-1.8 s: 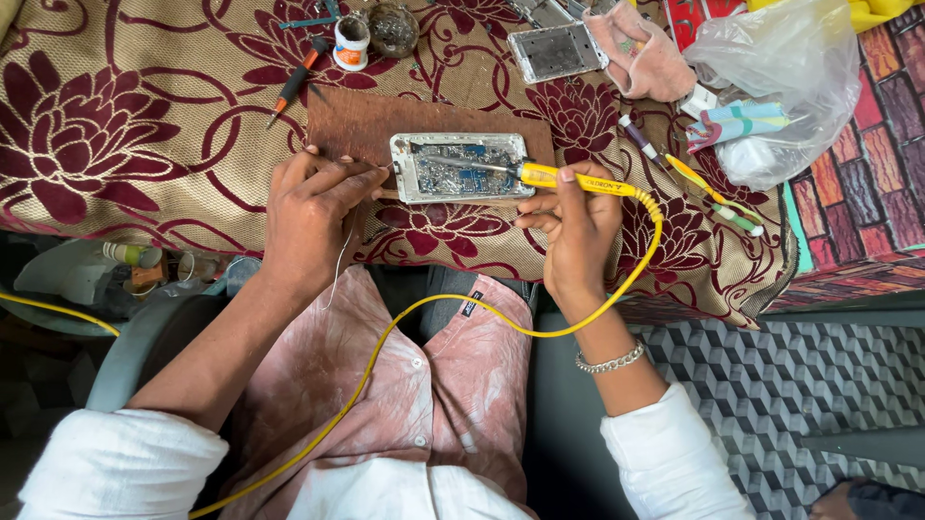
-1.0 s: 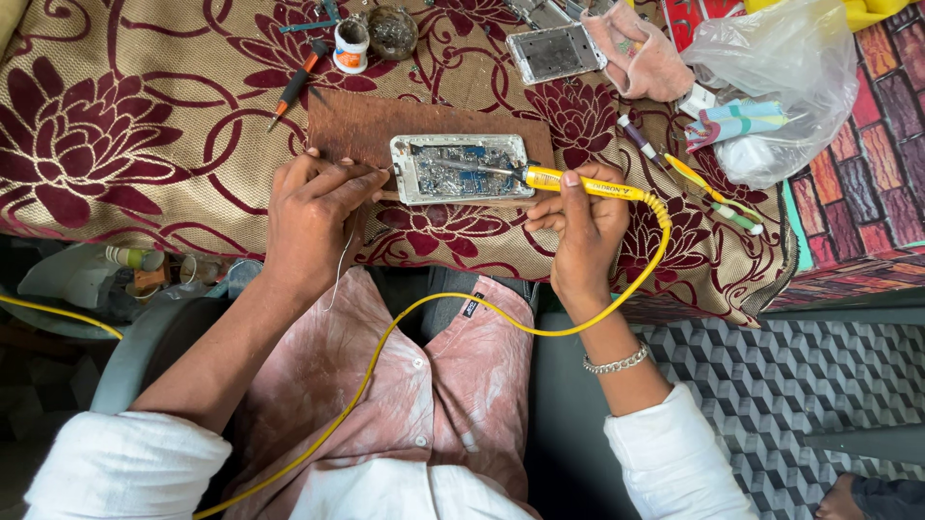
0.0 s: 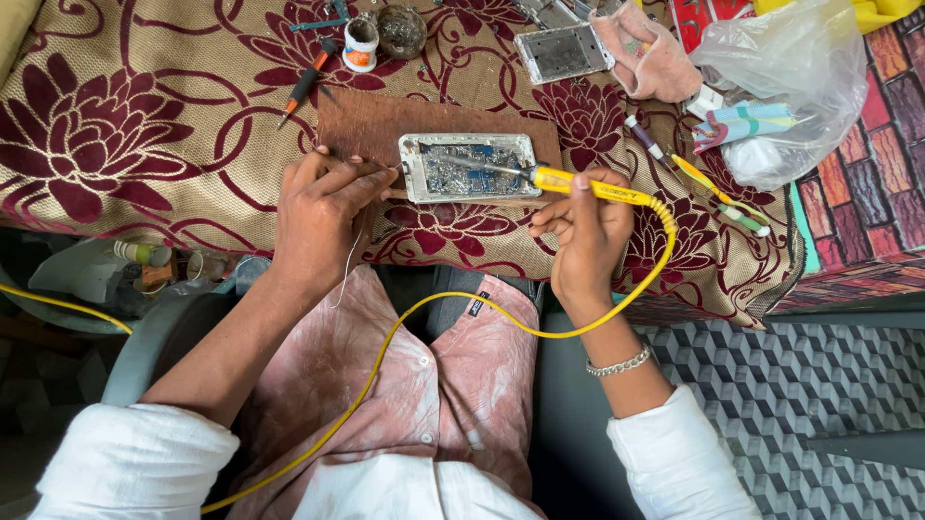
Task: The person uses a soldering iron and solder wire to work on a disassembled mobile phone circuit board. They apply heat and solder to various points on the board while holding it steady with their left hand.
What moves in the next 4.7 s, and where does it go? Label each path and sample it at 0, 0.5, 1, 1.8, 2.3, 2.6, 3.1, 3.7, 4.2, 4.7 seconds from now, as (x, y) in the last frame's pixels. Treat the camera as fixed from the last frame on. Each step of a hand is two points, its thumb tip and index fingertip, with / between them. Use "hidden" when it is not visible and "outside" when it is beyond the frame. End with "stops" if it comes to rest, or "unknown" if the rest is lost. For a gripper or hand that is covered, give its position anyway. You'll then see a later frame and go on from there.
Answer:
yellow soldering iron: (561, 181) (561, 180) (559, 181) (559, 180) (560, 184) (580, 183) (589, 191) stops
right hand: (584, 180)/(581, 178) (581, 175)/(578, 176) (581, 177)/(580, 175) (578, 179)/(577, 175) (582, 179)/(580, 178) (615, 180)/(599, 181) (642, 184)/(611, 184) stops

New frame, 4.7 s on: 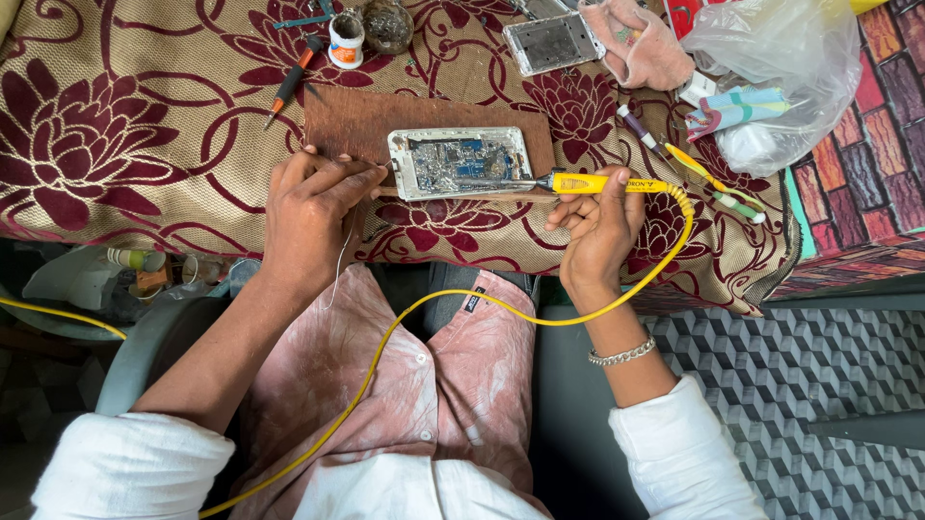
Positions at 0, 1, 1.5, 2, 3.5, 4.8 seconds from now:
right hand: (629, 173)/(599, 176) (625, 171)/(594, 173) (616, 170)/(591, 172) (610, 169)/(585, 171) (632, 169)/(600, 172) (613, 164)/(583, 167)

